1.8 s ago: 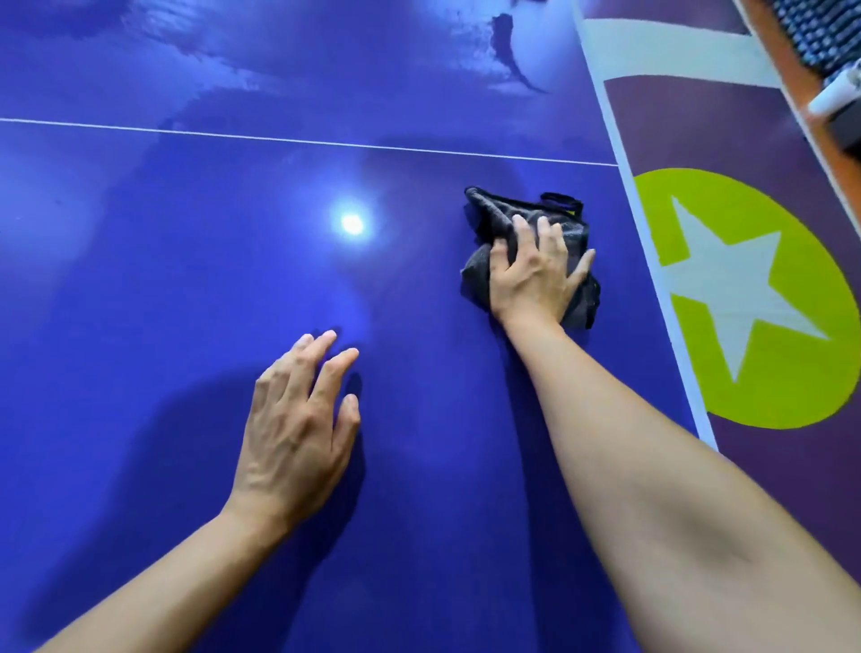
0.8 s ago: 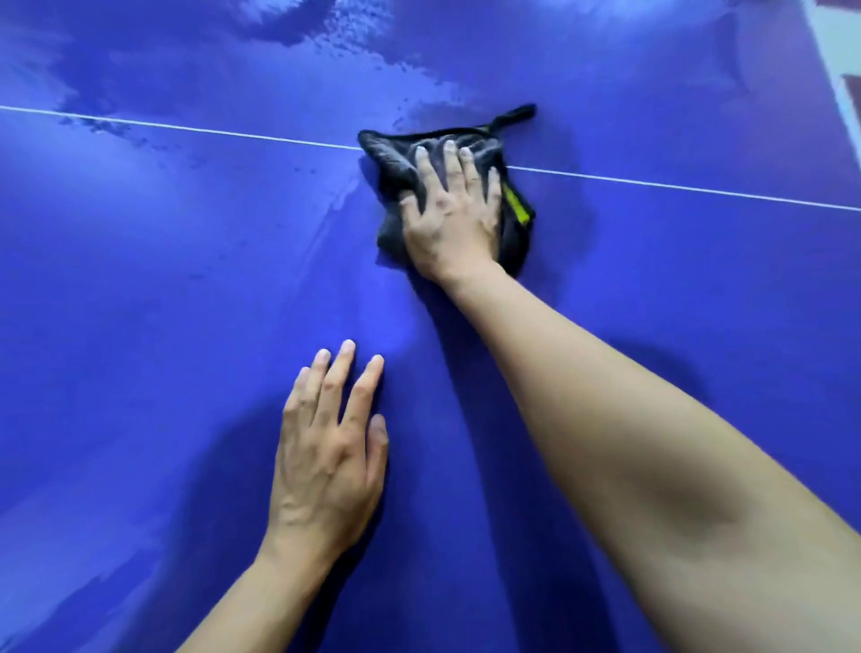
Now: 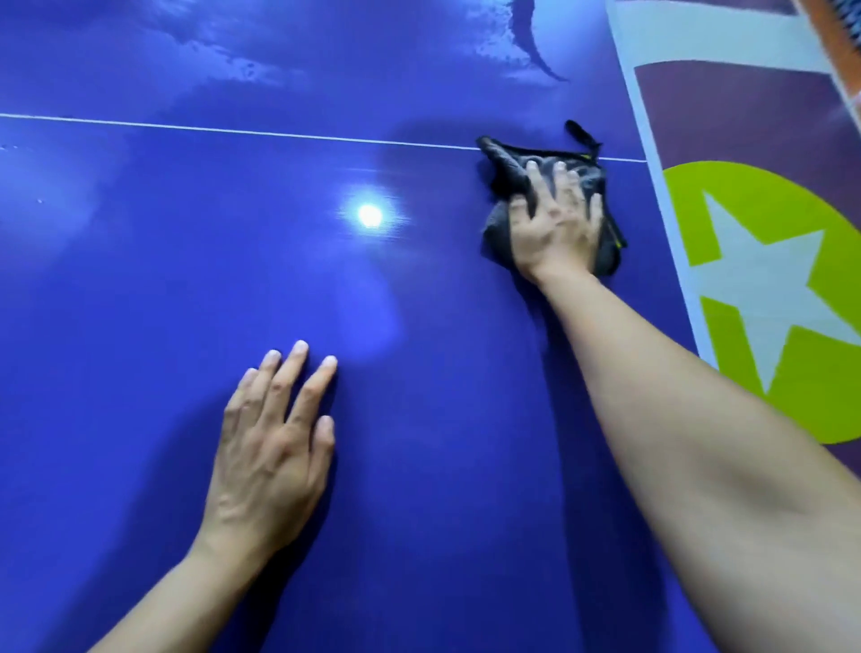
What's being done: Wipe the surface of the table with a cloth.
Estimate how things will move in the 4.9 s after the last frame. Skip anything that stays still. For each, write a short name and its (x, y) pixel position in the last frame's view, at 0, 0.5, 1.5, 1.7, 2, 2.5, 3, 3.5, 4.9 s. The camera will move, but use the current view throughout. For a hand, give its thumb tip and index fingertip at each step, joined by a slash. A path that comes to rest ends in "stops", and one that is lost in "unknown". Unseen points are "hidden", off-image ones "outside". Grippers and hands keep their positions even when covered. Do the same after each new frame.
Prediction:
dark gray cloth with yellow-green underside: (554, 211) (635, 253) (201, 308) (405, 312) (661, 374) (583, 405) (26, 434) (351, 453) outside
left hand: (322, 418)/(323, 366) (320, 418)/(321, 361) (188, 564)/(169, 496) (318, 602)/(308, 522) (341, 598)/(328, 521) outside/(166, 600) outside outside outside
right hand: (518, 198)/(535, 167) (594, 239)/(617, 208) (152, 326)/(149, 272) (366, 317)/(370, 266) (622, 367)/(638, 323) (538, 394)/(570, 343) outside (303, 461)/(323, 395) outside

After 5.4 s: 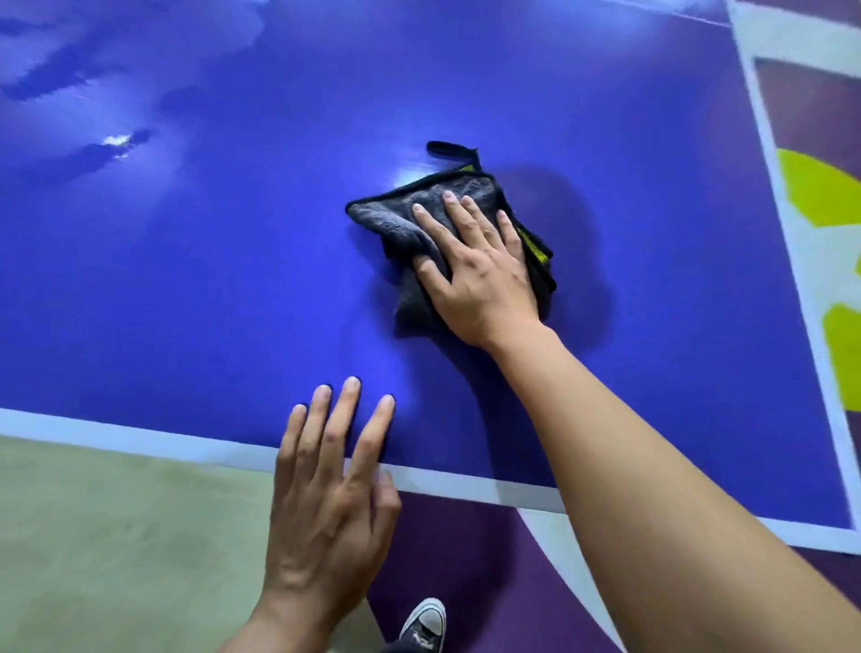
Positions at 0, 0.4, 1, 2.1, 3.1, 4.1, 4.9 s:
dark gray cloth with yellow-green underside: (457, 252) (781, 366) (607, 353) (620, 433) (700, 407) (84, 355) (254, 46)
left hand: (373, 469)/(380, 400) (385, 468)/(383, 403) (171, 466)/(188, 400) (421, 553)/(422, 468) (429, 552)/(442, 477) outside outside
right hand: (422, 258)/(421, 207) (740, 347)/(759, 309) (567, 345)/(602, 298) (580, 430)/(613, 374) (660, 395)/(687, 344) (38, 369)/(64, 294) (214, 39)/(246, 7)

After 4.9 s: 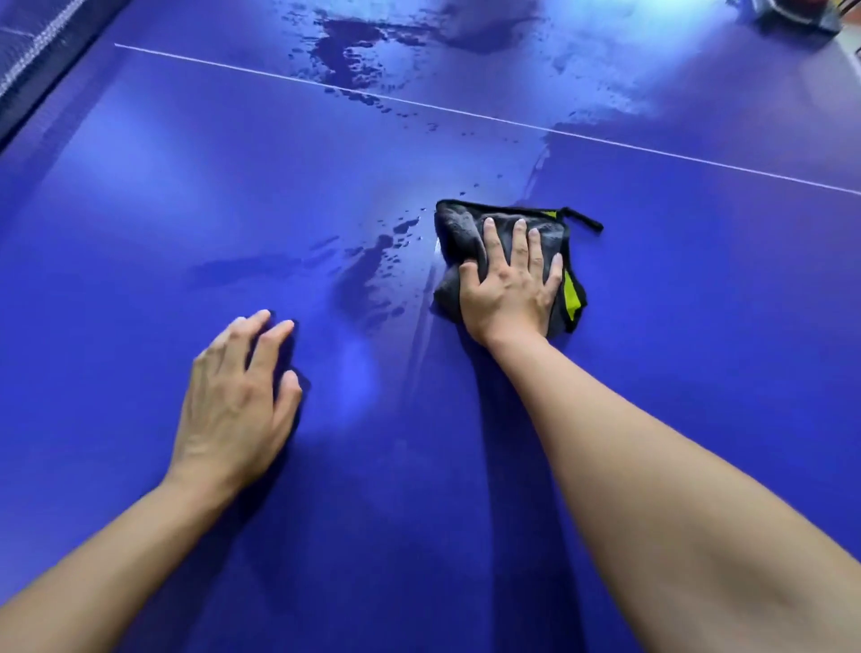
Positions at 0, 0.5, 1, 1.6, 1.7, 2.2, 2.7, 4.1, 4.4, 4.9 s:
dark gray cloth with yellow-green underside: (507, 267) (518, 138) (479, 211) (387, 472) (368, 534) outside (328, 438) (331, 190) (254, 301) (107, 633)
left hand: (287, 371)/(278, 333) (280, 335)/(276, 297) (277, 338)/(274, 298) (222, 447)/(229, 391) (188, 541)/(204, 474) outside/(122, 630) (115, 468)/(147, 407) (163, 240)/(176, 200) (128, 267)/(150, 228) outside
right hand: (471, 263)/(495, 224) (488, 131)/(505, 108) (447, 203)/(463, 173) (340, 478)/(375, 413) (319, 541)/(357, 468) outside/(302, 631) (282, 427)/(329, 373) (298, 189)/(319, 153) (216, 304)/(242, 254) (52, 649)/(97, 560)

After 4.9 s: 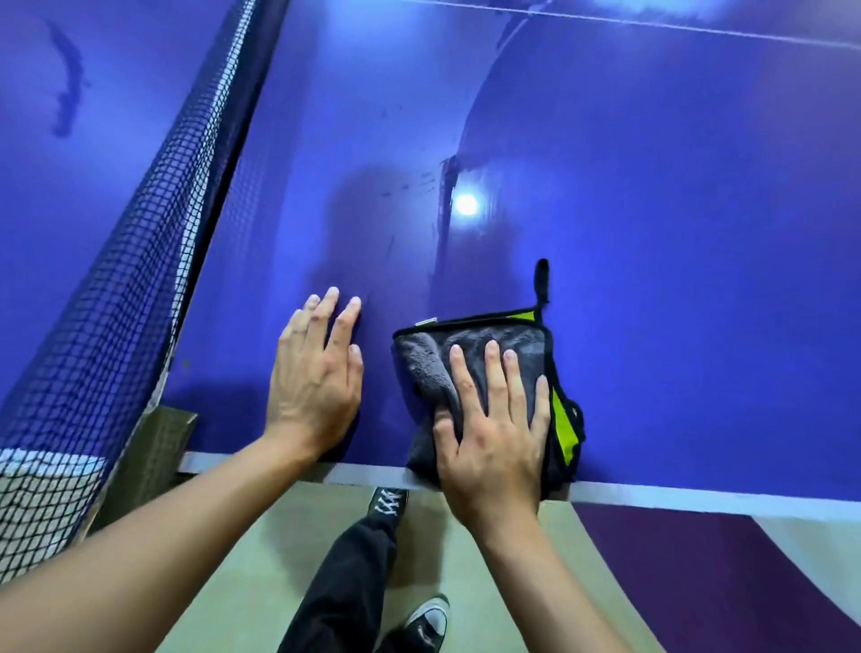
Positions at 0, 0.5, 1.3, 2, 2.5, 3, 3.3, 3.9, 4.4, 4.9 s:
dark gray cloth with yellow-green underside: (486, 399) (457, 324) (493, 54) (487, 24) (511, 46) (711, 67) (734, 76) (478, 59) (724, 106) (465, 105)
left hand: (350, 346)/(347, 305) (333, 310)/(332, 285) (339, 121)/(326, 97) (336, 121)/(326, 95) (366, 122)/(353, 105) (408, 156)/(408, 130) (427, 143)/(423, 120) (419, 143)/(420, 117) (424, 138)/(421, 116) (413, 135)/(401, 113)
right hand: (446, 413)/(463, 353) (422, 327)/(433, 273) (467, 52)/(478, 21) (460, 23)/outside (486, 44)/(495, 18) (683, 59)/(703, 42) (704, 60)/(729, 49) (454, 63)/(458, 33) (692, 95)/(717, 79) (437, 113)/(446, 78)

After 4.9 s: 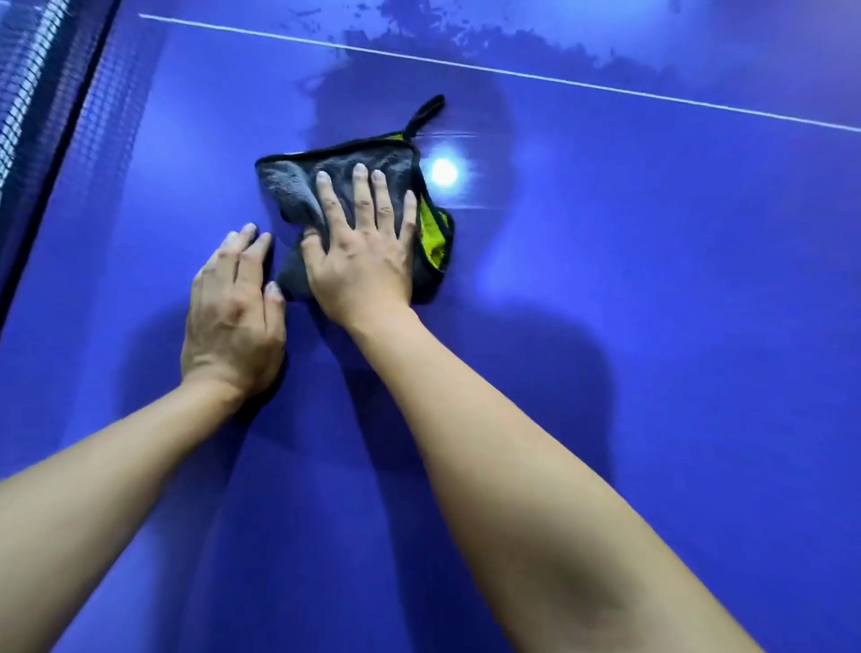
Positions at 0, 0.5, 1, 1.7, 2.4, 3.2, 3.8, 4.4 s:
dark gray cloth with yellow-green underside: (358, 219) (730, 310) (558, 317) (666, 438) (325, 482) (379, 564) outside outside
left hand: (271, 284)/(260, 239) (279, 285)/(266, 240) (252, 388)/(249, 332) (229, 609)/(225, 532) (218, 609)/(193, 533) (211, 607)/(205, 533) outside outside
right hand: (314, 237)/(330, 181) (691, 300)/(719, 262) (515, 314)/(545, 267) (626, 433)/(658, 383) (273, 517)/(285, 446) (328, 597)/(348, 519) (660, 646)/(685, 577) outside

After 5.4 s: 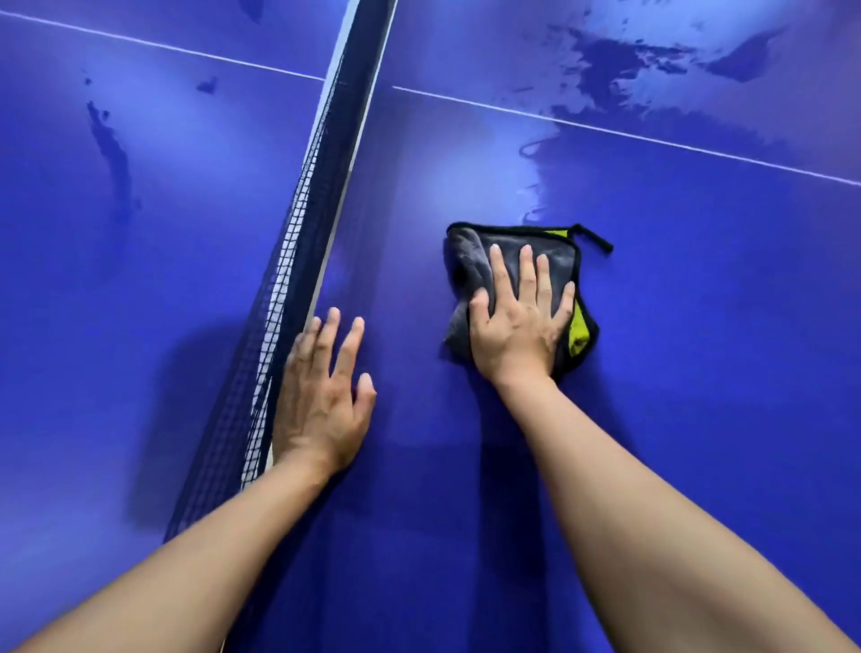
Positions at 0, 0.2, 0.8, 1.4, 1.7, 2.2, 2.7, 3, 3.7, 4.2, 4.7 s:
dark gray cloth with yellow-green underside: (519, 298) (521, 183) (525, 159) (417, 183) (462, 301) (499, 410) (451, 185) (387, 253) (308, 602) (503, 652) (404, 535)
left hand: (362, 374)/(351, 324) (362, 372)/(352, 321) (360, 368)/(355, 319) (357, 364)/(356, 318) (355, 371)/(349, 331) (370, 525)/(375, 462) (370, 519)/(373, 457) (368, 516)/(374, 457) outside outside outside/(272, 638)
right hand: (487, 295)/(504, 250) (490, 180)/(513, 146) (495, 154)/(512, 123) (379, 186)/(384, 148) (424, 301)/(436, 257) (466, 414)/(474, 358) (417, 187)/(425, 150) (345, 266)/(339, 224) (260, 632)/(259, 563) (463, 650)/(497, 580) (373, 543)/(378, 485)

